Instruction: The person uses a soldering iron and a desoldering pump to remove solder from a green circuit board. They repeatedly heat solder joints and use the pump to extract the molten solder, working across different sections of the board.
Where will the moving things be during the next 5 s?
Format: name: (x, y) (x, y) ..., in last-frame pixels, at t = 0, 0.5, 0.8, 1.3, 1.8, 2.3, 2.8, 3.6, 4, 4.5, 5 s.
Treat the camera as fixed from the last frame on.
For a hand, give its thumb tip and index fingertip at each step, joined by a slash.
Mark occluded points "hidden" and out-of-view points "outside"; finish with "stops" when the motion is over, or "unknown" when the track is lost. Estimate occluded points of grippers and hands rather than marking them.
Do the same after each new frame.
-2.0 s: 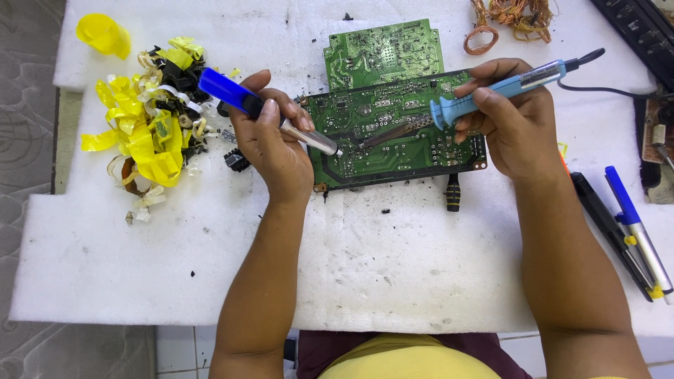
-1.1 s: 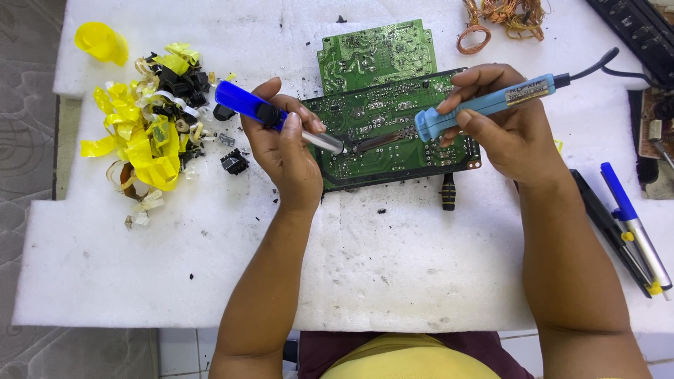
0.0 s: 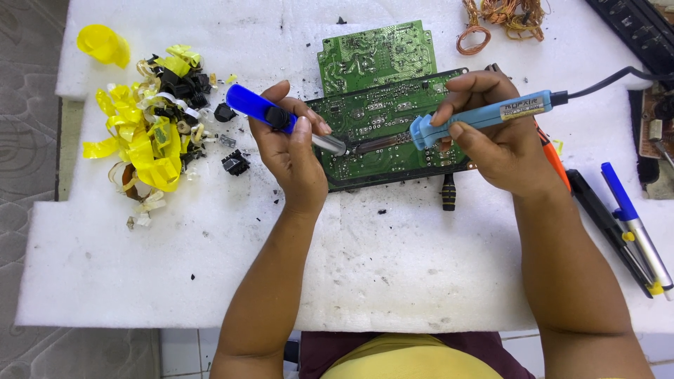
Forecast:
light blue soldering iron: (458, 121) (497, 85) (483, 93) (473, 95) (469, 96) (482, 86) (472, 98) (470, 98) (469, 97) (462, 110) (459, 116)
blue and silver desoldering pump with black button: (288, 122) (306, 116) (265, 118) (240, 126) (241, 122) (251, 107) (255, 114) (263, 113) (267, 114) (294, 122) (307, 127)
left hand: (303, 120)/(284, 91) (318, 113)/(308, 83) (268, 108)/(256, 81) (225, 110)/(203, 68) (223, 107)/(212, 79) (262, 97)/(229, 65) (258, 101)/(231, 70) (272, 103)/(250, 73) (276, 102)/(255, 72) (312, 117)/(287, 81) (328, 123)/(304, 88)
right hand: (451, 125)/(450, 90) (509, 66)/(510, 56) (488, 76)/(487, 62) (477, 82)/(476, 65) (474, 82)/(471, 67) (505, 65)/(491, 69) (487, 83)/(475, 74) (485, 84)/(472, 75) (482, 81)/(473, 74) (469, 96)/(465, 85) (462, 105)/(460, 91)

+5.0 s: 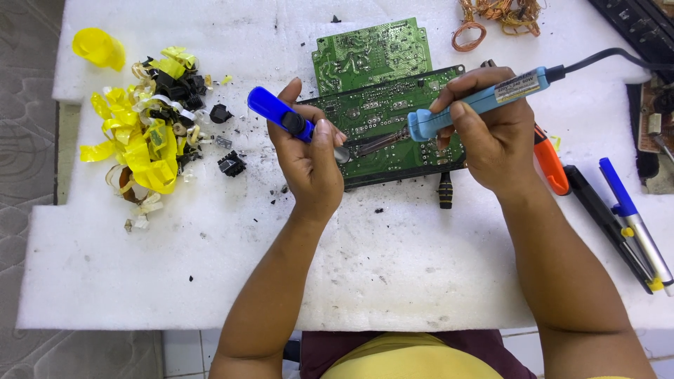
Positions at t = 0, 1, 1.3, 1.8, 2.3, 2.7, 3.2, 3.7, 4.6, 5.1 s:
light blue soldering iron: (453, 114) (454, 110) (454, 110) (485, 86) (488, 91) (489, 85) (489, 85) (479, 91) (474, 95) (474, 99)
blue and silver desoldering pump with black button: (301, 127) (300, 130) (301, 131) (302, 132) (270, 128) (240, 134) (238, 126) (273, 121) (301, 130) (314, 131)
left hand: (322, 123)/(297, 88) (319, 126)/(297, 91) (320, 125)/(299, 93) (321, 127)/(301, 95) (232, 123)/(278, 107) (188, 118)/(251, 116) (219, 116)/(225, 84) (285, 116)/(271, 91) (324, 132)/(300, 97) (336, 135)/(311, 98)
right hand: (455, 103)/(454, 89) (450, 102)/(454, 92) (448, 102)/(454, 91) (499, 58)/(495, 65) (505, 56)/(502, 68) (515, 52)/(507, 67) (507, 61)/(498, 71) (500, 55)/(483, 74) (487, 61)/(480, 78) (479, 67)/(475, 82)

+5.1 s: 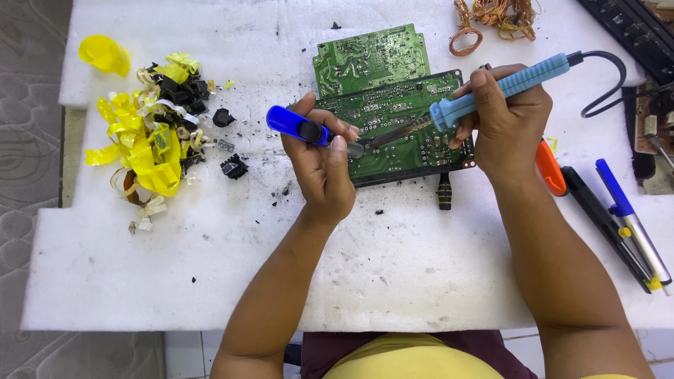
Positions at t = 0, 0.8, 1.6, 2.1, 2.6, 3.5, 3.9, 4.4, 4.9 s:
light blue soldering iron: (472, 102) (471, 103) (473, 102) (474, 97) (501, 83) (513, 74) (546, 66) (601, 64) (635, 63)
blue and silver desoldering pump with black button: (316, 134) (318, 135) (311, 135) (313, 135) (320, 128) (250, 132) (246, 131) (256, 127) (284, 132)
left hand: (337, 138)/(313, 101) (339, 138)/(316, 102) (332, 138)/(308, 102) (334, 139)/(309, 102) (340, 131)/(317, 97) (236, 119)/(217, 80) (229, 117)/(226, 97) (267, 122)/(238, 95) (301, 127)/(272, 101)
right hand: (476, 71)/(473, 86) (477, 70)/(468, 85) (481, 67)/(469, 86) (482, 67)/(470, 86) (519, 51)/(508, 69) (521, 62)/(525, 54) (570, 44)/(552, 59) outside (625, 77)/(611, 60)

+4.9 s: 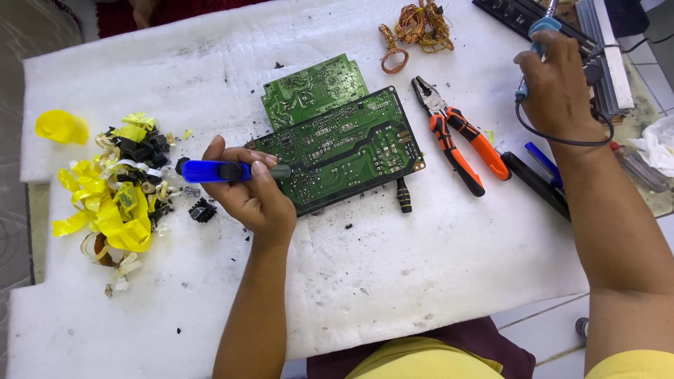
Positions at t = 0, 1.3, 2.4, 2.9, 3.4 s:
blue and silver desoldering pump with black button: (238, 172) (239, 170) (236, 150) (253, 138) (256, 137)
left hand: (254, 164)/(221, 147) (256, 162)/(222, 145) (254, 141)/(202, 121) (271, 131)/(227, 109) (279, 128)/(236, 107)
right hand: (537, 69)/(520, 56) (543, 126)/(540, 90) unknown

